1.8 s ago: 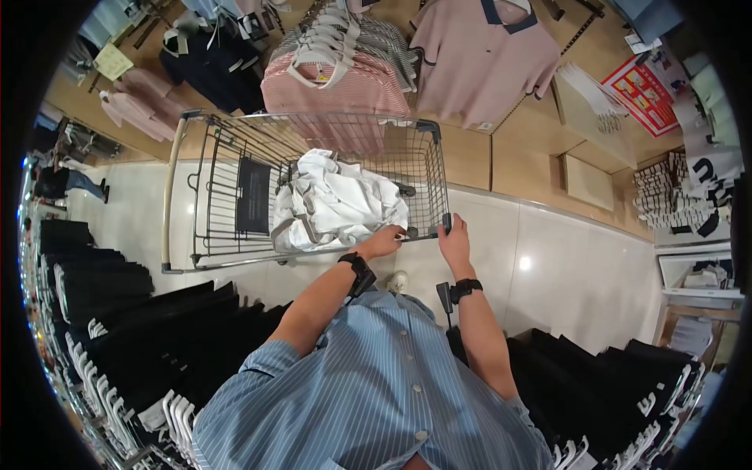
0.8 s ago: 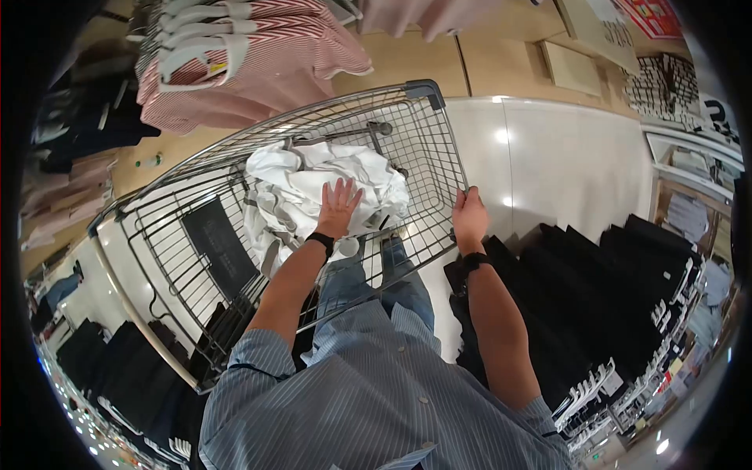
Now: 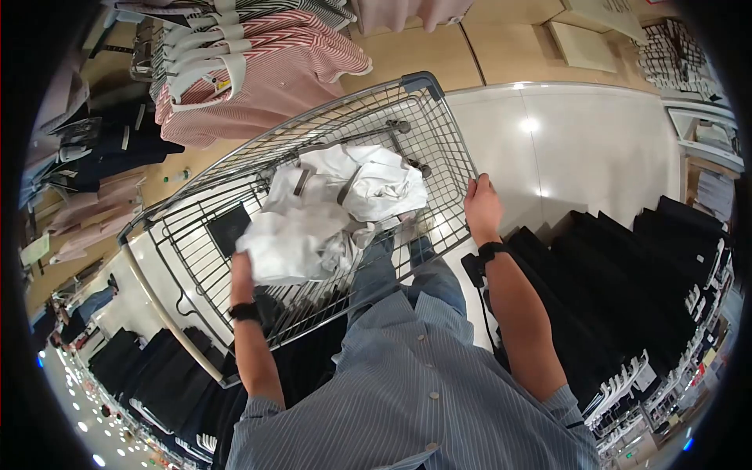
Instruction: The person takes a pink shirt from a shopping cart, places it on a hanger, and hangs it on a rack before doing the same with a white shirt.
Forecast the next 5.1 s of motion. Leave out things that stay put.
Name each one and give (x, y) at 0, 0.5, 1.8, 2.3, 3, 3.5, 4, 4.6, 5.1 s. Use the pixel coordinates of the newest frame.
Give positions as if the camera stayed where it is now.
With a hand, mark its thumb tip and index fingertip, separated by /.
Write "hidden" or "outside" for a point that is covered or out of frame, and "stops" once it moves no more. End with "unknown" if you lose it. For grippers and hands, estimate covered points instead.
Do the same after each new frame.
pink polo shirt with navy collar: hidden hidden (392, 189) (392, 189) (372, 187) (367, 194) (334, 206) (385, 338) (502, 360)
white shirt with grey trim: (294, 241) (285, 232) (263, 237) (263, 237) (263, 237) (263, 237) hidden hidden hidden
white shirt: (370, 182) (370, 182) (296, 212) (336, 180) stops
left hand: (248, 252)/(254, 250) (259, 250)/(249, 246) (255, 261)/(238, 255) (365, 191)/(367, 173) (349, 209)/(336, 187) (336, 199)/(334, 189) (272, 241)/(262, 224) (257, 336)/(256, 324) (354, 317)/(385, 282)
right hand: (473, 181)/(480, 186) (474, 182)/(480, 186) (474, 180)/(480, 184) (472, 179)/(478, 185) (467, 180)/(473, 186) (457, 182)/(464, 188) (450, 187)/(454, 180) (482, 203)/(486, 195) (510, 226)/(534, 194)

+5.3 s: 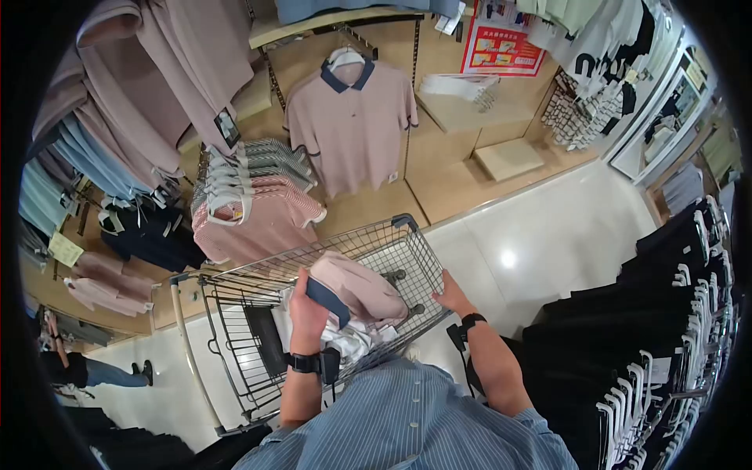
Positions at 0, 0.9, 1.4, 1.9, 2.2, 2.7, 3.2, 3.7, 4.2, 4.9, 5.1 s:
pink polo shirt with navy collar: (350, 291) (424, 180) (617, 128) (595, 137) (569, 111) (509, 114) (518, 98) (528, 100) (524, 103) (520, 79) (524, 86)
white clothes hanger: hidden hidden hidden hidden hidden hidden (487, 78) (484, 80) (524, 60) (539, 94) (542, 97)
left hand: (301, 270)/(322, 262) (443, 237)/(432, 202) (597, 123)/(593, 107) (560, 141)/(553, 139) (533, 151)/(522, 136) (467, 130)/(467, 126) (497, 111)/(493, 103) (507, 117)/(501, 110) (492, 112)/(486, 105) (521, 95)/(515, 85) (539, 100)/(532, 86)
right hand: (430, 294)/(444, 267) (420, 233)/(421, 187) (656, 135)/(658, 124) (622, 119)/(621, 106) (572, 104)/(568, 92) (529, 116)/(526, 112) (509, 99)/(503, 90) (488, 88)/(481, 80) (530, 76)/(530, 70) (539, 107)/(534, 96) (532, 109)/(525, 97)

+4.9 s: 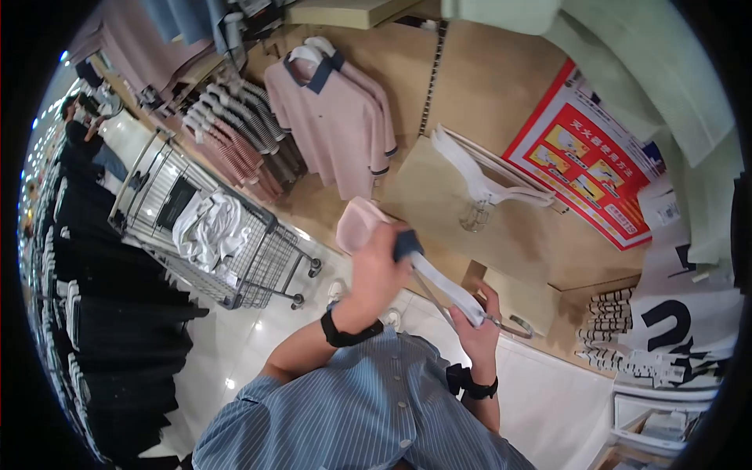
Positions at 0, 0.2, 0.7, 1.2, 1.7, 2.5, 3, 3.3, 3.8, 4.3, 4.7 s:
pink polo shirt with navy collar: (364, 228) (354, 247) (372, 293) (358, 274) (361, 289) (361, 277) (371, 290) (364, 292) (325, 246) (279, 169) (270, 133)
white clothes hanger: (452, 291) (447, 300) (428, 284) (411, 272) (369, 267) (326, 227) (349, 255) (360, 250) (344, 185) (322, 115) (329, 79)
left hand: (405, 256)/(407, 232) (421, 301)/(427, 265) (400, 294)/(376, 269) (385, 285)/(348, 269) (337, 281)/(308, 269) (299, 242)/(278, 244) (325, 265)/(298, 251) (328, 260)/(306, 240) (294, 195)/(268, 169) (269, 145)/(265, 140) (265, 111)/(264, 105)
right hand: (450, 307)/(474, 283) (424, 296)/(443, 268) (421, 297)/(436, 276) (407, 298)/(413, 280) (443, 268)/(444, 266) (475, 275)/(479, 261) (448, 294)/(463, 263) (436, 294)/(435, 279) (395, 245)/(399, 235) (325, 161)/(332, 157) (321, 115)/(331, 111)

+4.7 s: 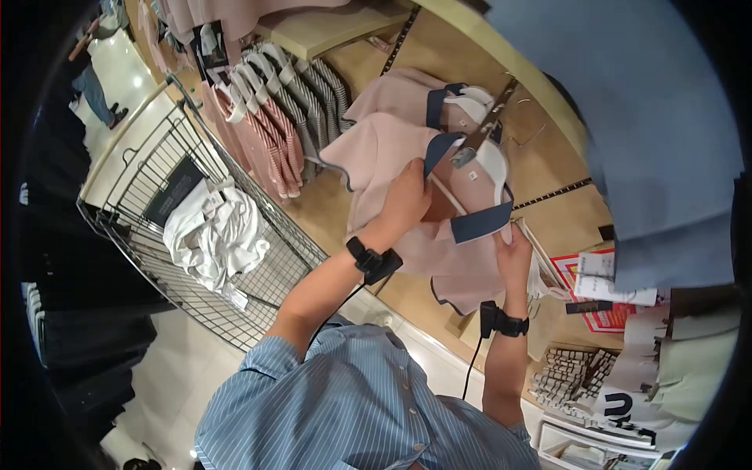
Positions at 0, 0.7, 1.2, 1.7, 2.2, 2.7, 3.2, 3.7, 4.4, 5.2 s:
pink polo shirt with navy collar: (417, 211) (404, 173) (400, 175) (402, 179) (409, 189) (406, 195) (405, 192) (406, 191) (412, 190) (405, 190)
white clothes hanger: (489, 162) (464, 130) stops
left hand: (424, 182)/(422, 169) (413, 171)/(408, 162) (416, 191)/(409, 182) (405, 196)/(394, 185) (412, 221)/(413, 220) (418, 229)/(415, 231) (421, 230)/(413, 233) (421, 231)/(411, 229) (436, 220)/(436, 221) (433, 222)/(430, 221)
right hand: (494, 229)/(502, 226) (479, 200)/(502, 189) (423, 197)/(432, 203) (425, 216)/(422, 222) (422, 220)/(424, 222) (426, 234)/(427, 233) (426, 237)/(427, 234) (442, 223)/(438, 235) (441, 226)/(444, 224) (439, 225)/(439, 226)

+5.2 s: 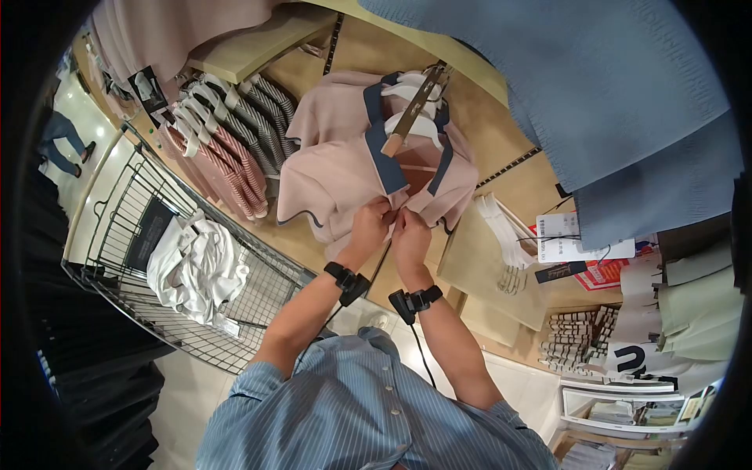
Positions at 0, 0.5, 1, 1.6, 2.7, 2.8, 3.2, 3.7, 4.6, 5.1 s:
left hand: (393, 214)/(390, 214) (377, 207)/(375, 207) (389, 171)/(390, 154) (398, 173)/(395, 163) (395, 177)/(400, 168) (397, 183)/(406, 172) (306, 285)/(306, 276) (339, 347)/(337, 339) (271, 410)/(260, 402) (208, 393)/(202, 387)
right hand: (399, 216)/(400, 217) (416, 200)/(411, 185) (421, 205)/(415, 194) (411, 189)/(411, 180) (411, 190)/(412, 172) (414, 202)/(420, 178) (417, 393)/(423, 392) (426, 378)/(424, 378) (396, 402)/(396, 404) (340, 387)/(342, 391)

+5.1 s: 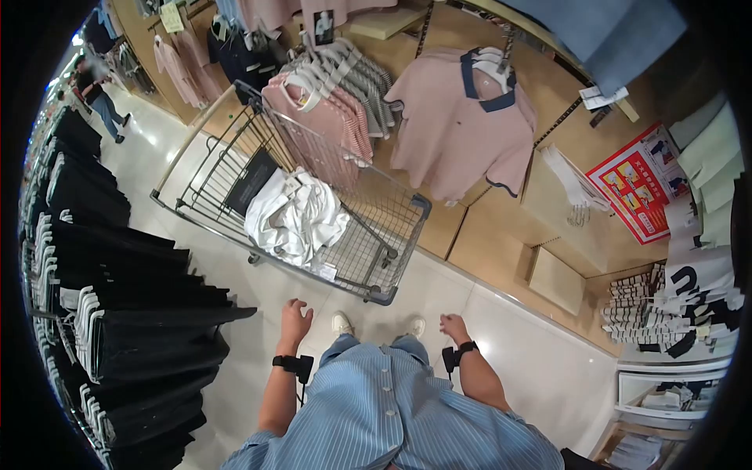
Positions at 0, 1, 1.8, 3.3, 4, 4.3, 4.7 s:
white shirt: (295, 217) (295, 217) (298, 213) (264, 166) (453, 266) (497, 356) (519, 350)
left hand: (311, 312)/(305, 307) (260, 227)/(254, 221) (264, 215)/(261, 214) (111, 32)/(126, 23) (323, 86)/(321, 91) (414, 238)/(415, 231) (479, 325)/(497, 297)
right hand: (440, 315)/(440, 321) (394, 274)/(402, 282) (403, 297)/(411, 304) (388, 290)/(393, 275) (596, 425)/(620, 413) (591, 456)/outside (580, 360)/(587, 345)

